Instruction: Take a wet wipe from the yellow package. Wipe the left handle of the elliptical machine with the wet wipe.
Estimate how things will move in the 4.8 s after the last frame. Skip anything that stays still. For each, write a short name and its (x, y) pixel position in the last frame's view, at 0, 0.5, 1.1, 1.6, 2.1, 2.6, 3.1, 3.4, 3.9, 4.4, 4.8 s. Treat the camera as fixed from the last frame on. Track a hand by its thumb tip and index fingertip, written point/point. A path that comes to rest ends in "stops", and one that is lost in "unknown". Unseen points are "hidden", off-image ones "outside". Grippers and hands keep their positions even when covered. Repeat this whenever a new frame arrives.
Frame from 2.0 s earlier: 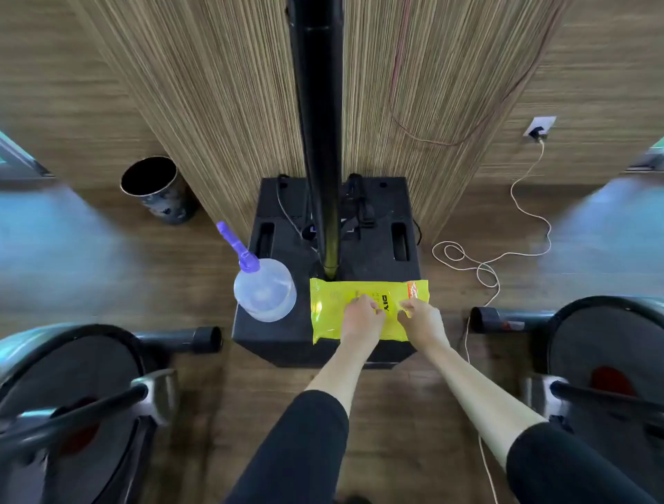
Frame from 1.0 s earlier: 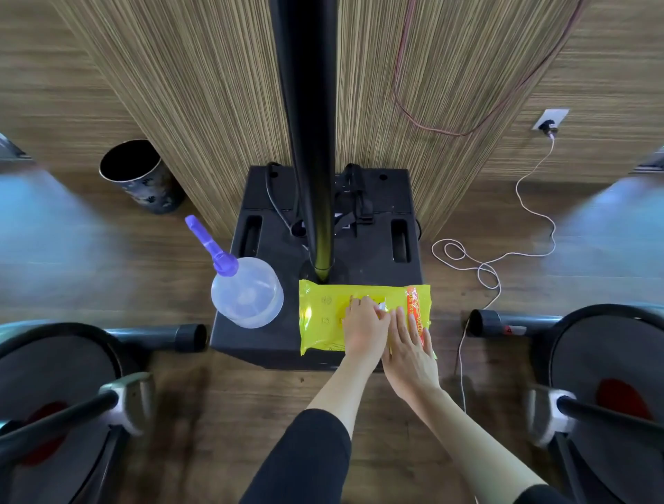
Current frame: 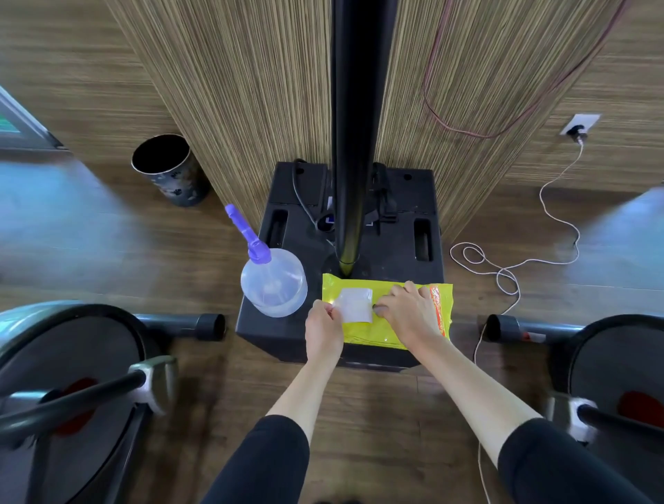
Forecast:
white wet wipe: hidden (379, 306) (420, 278) (428, 284) (420, 290) (406, 303) (419, 323) (444, 349) (561, 488) hidden hidden
left hand: (330, 307)/(332, 314) (327, 308)/(330, 316) (375, 308)/(375, 298) (416, 331)/(410, 300) (400, 315)/(404, 302) (369, 302)/(367, 286) (376, 332)/(368, 293) (398, 355)/(385, 301) outside/(459, 408) unknown
right hand: (384, 309)/(372, 304) (387, 302)/(383, 307) (441, 285)/(436, 283) (446, 289)/(443, 288) (439, 294)/(436, 294) (424, 307)/(426, 308) (448, 323)/(434, 316) (486, 355)/(465, 345) outside/(596, 469) unknown

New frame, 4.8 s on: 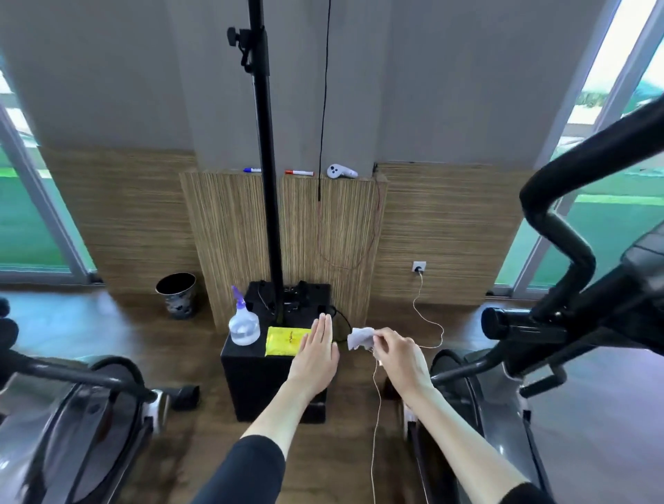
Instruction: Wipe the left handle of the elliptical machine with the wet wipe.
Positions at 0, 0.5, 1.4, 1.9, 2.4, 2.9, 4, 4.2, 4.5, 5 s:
white wet wipe: (361, 339) (434, 319) outside outside outside outside outside outside outside outside
left hand: (333, 341)/(325, 313) (383, 313)/(376, 276) outside outside outside outside outside outside outside outside
right hand: (377, 337)/(374, 339) (454, 329)/(452, 323) outside outside outside outside outside outside outside outside

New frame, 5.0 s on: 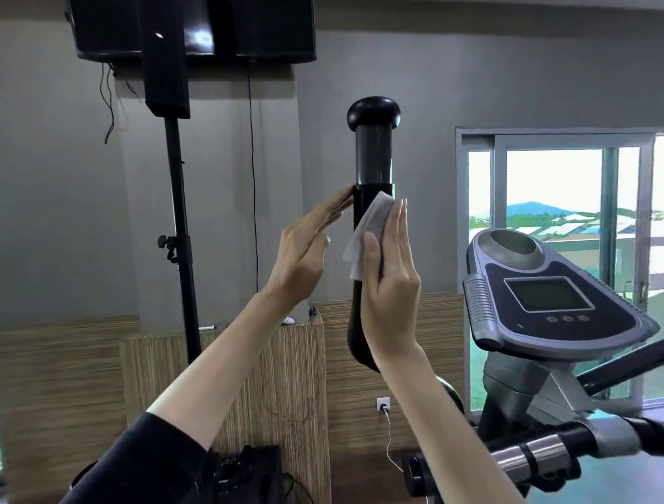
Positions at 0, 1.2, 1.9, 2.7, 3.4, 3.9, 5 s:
white wet wipe: (369, 231) (360, 321) (367, 316) (359, 352) (361, 352) (362, 318) (376, 226)
left hand: (323, 236)/(344, 188) (342, 262)/(349, 214) (354, 280)/(352, 227) (355, 290)/(345, 238) (355, 294)/(349, 240) (333, 283)/(342, 240) (342, 333)/(342, 287)
right hand: (371, 237)/(397, 206) (353, 311)/(399, 296) (356, 310)/(391, 296) (348, 342)/(374, 325) (350, 345)/(376, 328) (355, 309)/(401, 287) (348, 242)/(348, 214)

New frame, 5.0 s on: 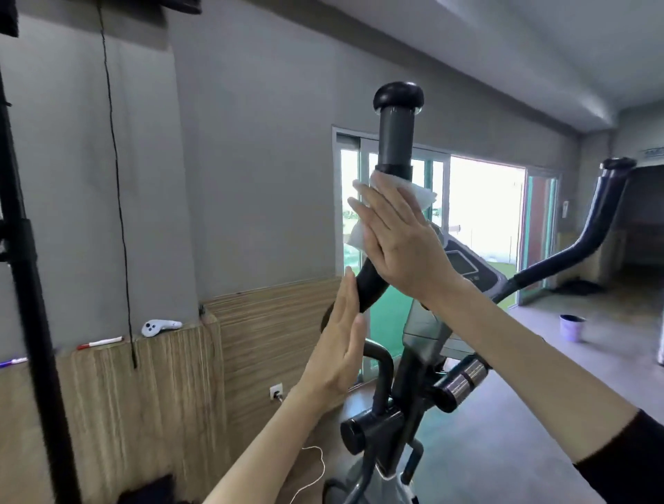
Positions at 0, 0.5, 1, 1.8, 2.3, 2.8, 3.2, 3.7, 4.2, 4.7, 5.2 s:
white wet wipe: (392, 206) (393, 198) (388, 236) (378, 252) (369, 262) (374, 233) (364, 287) (374, 265) (372, 283) (352, 314) (356, 301)
left hand: (364, 309)/(354, 266) (363, 317)/(348, 273) (350, 326)/(337, 285) (345, 328)/(336, 285) (349, 327)/(338, 284) (348, 327)/(341, 284) (340, 328)/(332, 285) (334, 336)/(327, 295) (331, 341)/(325, 300) (336, 348)/(338, 311) (333, 349)/(334, 310)
right hand: (365, 221)/(356, 193) (370, 208)/(363, 185) (360, 250)/(369, 238) (363, 255)/(365, 215) (357, 269)/(359, 231) (377, 218)/(386, 176) (350, 287)/(351, 253) (362, 263)/(374, 231) (355, 278)/(375, 261) (335, 309)/(348, 298) (339, 294)/(358, 282)

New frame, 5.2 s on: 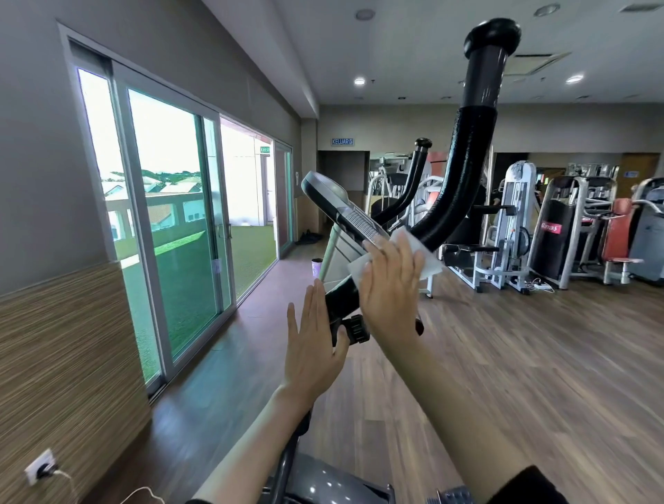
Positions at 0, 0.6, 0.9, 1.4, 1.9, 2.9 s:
white wet wipe: (394, 260) (404, 258) (393, 264) (414, 250) (372, 279) (426, 234)
left hand: (339, 325)/(317, 283) (340, 329)/(319, 285) (341, 330)/(319, 285) (335, 325)/(318, 283) (333, 325)/(324, 283) (322, 306)/(333, 271)
right hand: (375, 257)/(375, 240) (380, 259)/(382, 234) (369, 263)/(374, 241) (390, 250)/(391, 228) (350, 284)/(354, 264) (404, 235)/(405, 209)

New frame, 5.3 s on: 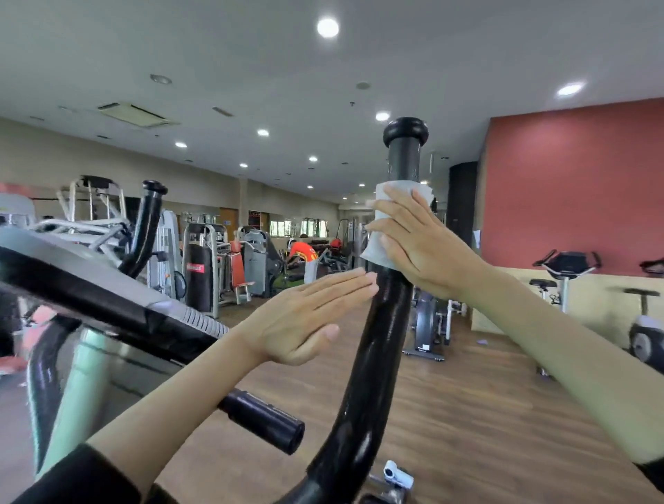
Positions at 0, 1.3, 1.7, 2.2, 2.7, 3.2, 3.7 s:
white wet wipe: (394, 222) (377, 326) (350, 422) (346, 428) (344, 431) (358, 386) (339, 438)
left hand: (346, 313)/(370, 275) (374, 266)/(391, 220) (375, 299)/(394, 254) (360, 322)/(385, 281) (359, 324)/(384, 285) (357, 322)/(382, 285) (353, 315)/(383, 285)
right hand: (384, 234)/(370, 229) (370, 328)/(353, 329) (332, 437)/(323, 414) (334, 442)/(322, 411) (331, 446)/(325, 397) (359, 383)/(353, 340) (333, 449)/(328, 396)

